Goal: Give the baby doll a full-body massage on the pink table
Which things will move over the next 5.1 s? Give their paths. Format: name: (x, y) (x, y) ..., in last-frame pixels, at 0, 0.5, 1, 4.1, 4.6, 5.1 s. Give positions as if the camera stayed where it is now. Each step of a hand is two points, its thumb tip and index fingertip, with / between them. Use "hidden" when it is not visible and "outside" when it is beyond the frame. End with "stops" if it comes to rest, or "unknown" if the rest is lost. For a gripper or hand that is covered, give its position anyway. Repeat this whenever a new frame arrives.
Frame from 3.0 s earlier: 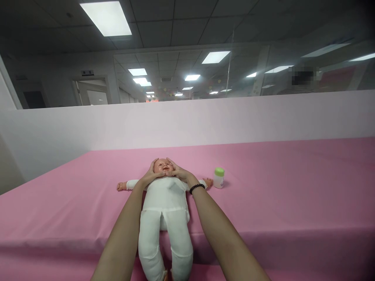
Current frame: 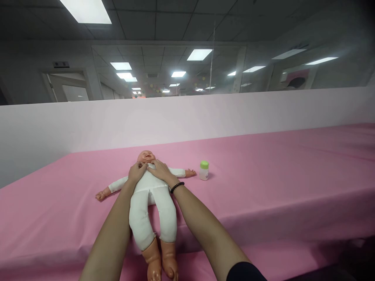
left hand: (146, 163)/(145, 167) (148, 164)/(147, 159) unknown
right hand: (147, 167)/(149, 164) (150, 165)/(149, 163) (153, 165)/(153, 164) (172, 153)/(175, 152) (174, 159)/(181, 153) (190, 154)/(192, 137)

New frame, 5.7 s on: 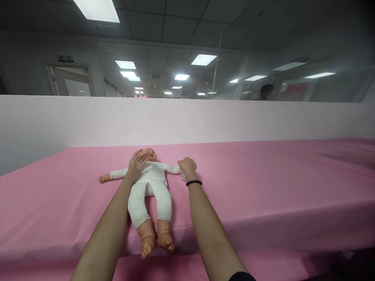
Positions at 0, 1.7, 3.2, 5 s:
left hand: (140, 153)/(142, 150) (144, 153)/(159, 161) (151, 165)/(152, 160) (148, 167)/(148, 170)
right hand: (181, 164)/(182, 165) (175, 159)/(178, 155) (148, 171)/(149, 164) (152, 167)/(150, 171)

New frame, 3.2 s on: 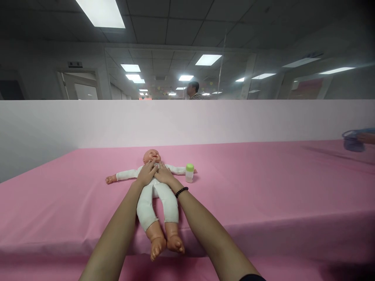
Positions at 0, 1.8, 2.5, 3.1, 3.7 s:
left hand: (156, 166)/(157, 160) (153, 168)/(153, 171) (153, 167)/(152, 172) (152, 167)/(151, 171) (151, 167)/(150, 168)
right hand: (153, 172)/(154, 164) (157, 168)/(155, 171) (157, 167)/(157, 171) (157, 168)/(158, 171) (156, 168)/(161, 169)

